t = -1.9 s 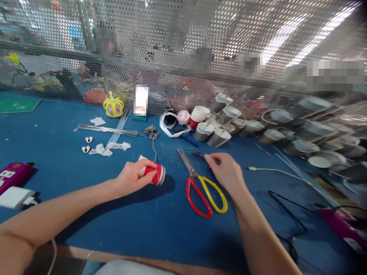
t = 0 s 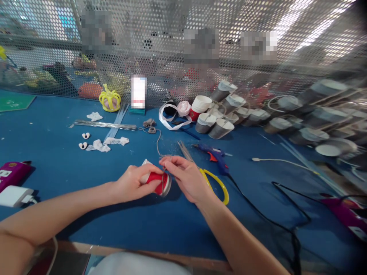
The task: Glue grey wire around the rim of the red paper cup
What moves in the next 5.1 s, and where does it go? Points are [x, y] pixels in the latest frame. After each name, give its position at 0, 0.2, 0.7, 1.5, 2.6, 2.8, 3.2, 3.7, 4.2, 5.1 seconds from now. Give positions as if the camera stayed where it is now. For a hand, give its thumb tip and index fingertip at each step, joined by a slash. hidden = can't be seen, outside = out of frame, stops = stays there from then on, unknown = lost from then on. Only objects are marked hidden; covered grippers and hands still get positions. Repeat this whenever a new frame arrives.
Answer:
red paper cup: [157, 180] [155, 177] [155, 181] [157, 182] [156, 179] [156, 177] [154, 177] [158, 170] [155, 170] [151, 162]
left hand: [156, 180]/[161, 174] [156, 172]/[158, 168] [158, 174]/[159, 172] [156, 182]/[160, 179] [156, 182]/[159, 181] [155, 180]/[158, 177] [154, 175]/[156, 172] [158, 164]/[161, 162] [154, 165]/[157, 160] [152, 156]/[152, 145]
right hand: [165, 161]/[165, 165] [172, 155]/[172, 158] [174, 153]/[174, 159] [167, 159]/[167, 164] [162, 163]/[164, 168] [161, 163]/[163, 168] [158, 162]/[163, 166] [160, 156]/[166, 161] [159, 156]/[163, 162] [160, 168]/[165, 172]

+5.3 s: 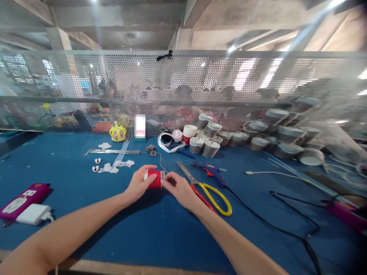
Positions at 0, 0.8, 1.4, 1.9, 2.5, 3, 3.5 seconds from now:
red paper cup: [154, 179] [158, 183] [158, 184] [161, 188] [160, 193] [156, 180] [153, 180]
blue hot glue gun: [212, 170] [212, 170] [212, 170] [212, 170] [212, 170] [211, 170] [208, 155]
grey wire: [162, 167] [162, 166] [163, 167] [160, 165] [153, 171] [158, 165] [158, 165]
left hand: [157, 173]/[157, 168] [159, 181]/[161, 173] [160, 183]/[161, 174] [162, 185]/[165, 177] [161, 183]/[163, 185] [156, 174]/[159, 173] [154, 178]/[158, 176]
right hand: [162, 180]/[166, 184] [169, 168]/[164, 174] [176, 165]/[167, 170] [174, 163]/[165, 169] [162, 161]/[156, 164] [209, 171]/[210, 169] [207, 165]/[207, 164]

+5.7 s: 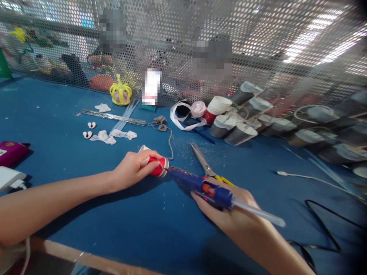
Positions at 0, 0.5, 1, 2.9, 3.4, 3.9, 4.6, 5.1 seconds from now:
blue hot glue gun: [205, 189] [206, 188] [207, 187] [208, 188] [207, 191] [209, 186] [203, 179] [204, 181]
left hand: [158, 161]/[162, 161] [158, 165]/[164, 163] [158, 166]/[164, 163] [158, 168]/[165, 164] [159, 166]/[165, 164] [159, 169]/[165, 165] [162, 173]/[165, 167] [161, 173]/[164, 167]

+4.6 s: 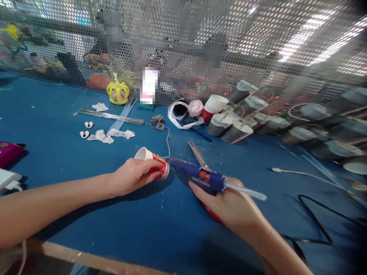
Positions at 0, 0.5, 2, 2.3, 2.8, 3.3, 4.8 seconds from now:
red paper cup: [153, 165] [153, 164] [153, 164] [152, 165] [153, 164] [152, 163] [158, 175]
blue hot glue gun: [200, 176] [202, 179] [204, 180] [201, 175] [206, 183] [205, 183] [233, 161]
left hand: [160, 172]/[163, 166] [159, 171]/[162, 166] [158, 171]/[161, 165] [159, 173]/[162, 168] [157, 168]/[162, 163] [156, 164]/[161, 161] [161, 192]/[165, 187]
right hand: [192, 180]/[200, 191] [192, 180]/[201, 191] [193, 181]/[204, 196] [193, 178]/[197, 190] [193, 183]/[206, 197] [192, 187]/[207, 199] [164, 163]/[151, 160]

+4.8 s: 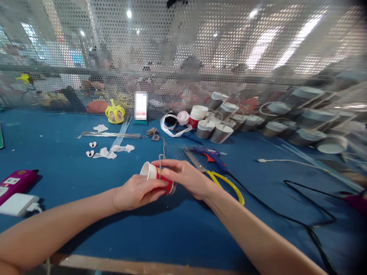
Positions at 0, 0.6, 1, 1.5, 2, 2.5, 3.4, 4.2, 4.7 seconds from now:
red paper cup: [159, 178] [159, 182] [161, 184] [161, 184] [160, 185] [160, 184] [155, 173] [155, 175] [164, 196]
grey wire: [163, 156] [167, 162] [168, 162] [167, 160] stops
left hand: [163, 191]/[166, 187] [159, 179]/[164, 173] [161, 187]/[165, 182] [161, 190]/[164, 187] [161, 190]/[164, 188] [161, 190]/[164, 188] [155, 172]/[157, 163] [158, 173]/[161, 165] [166, 190]/[172, 184]
right hand: [162, 166]/[151, 166] [177, 156]/[178, 161] [172, 160]/[173, 166] [168, 164]/[170, 170] [165, 168]/[168, 174] [164, 168]/[167, 174] [170, 160]/[171, 174] [170, 159]/[166, 168] [166, 159]/[152, 170]

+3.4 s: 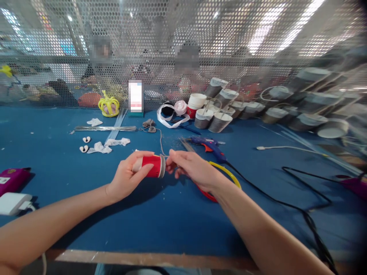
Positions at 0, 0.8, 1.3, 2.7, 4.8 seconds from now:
red paper cup: [150, 166] [151, 168] [160, 187] [156, 176] [148, 162]
blue hot glue gun: [211, 146] [211, 146] [211, 146] [181, 150] [192, 173]
left hand: [150, 164]/[152, 155] [154, 165]/[157, 157] [162, 182]/[168, 176] [156, 173]/[158, 174] [150, 160]/[153, 161]
right hand: [166, 151]/[168, 166] [166, 151]/[163, 160] [161, 151]/[147, 163] [170, 157]/[167, 156] [188, 178]/[186, 184]

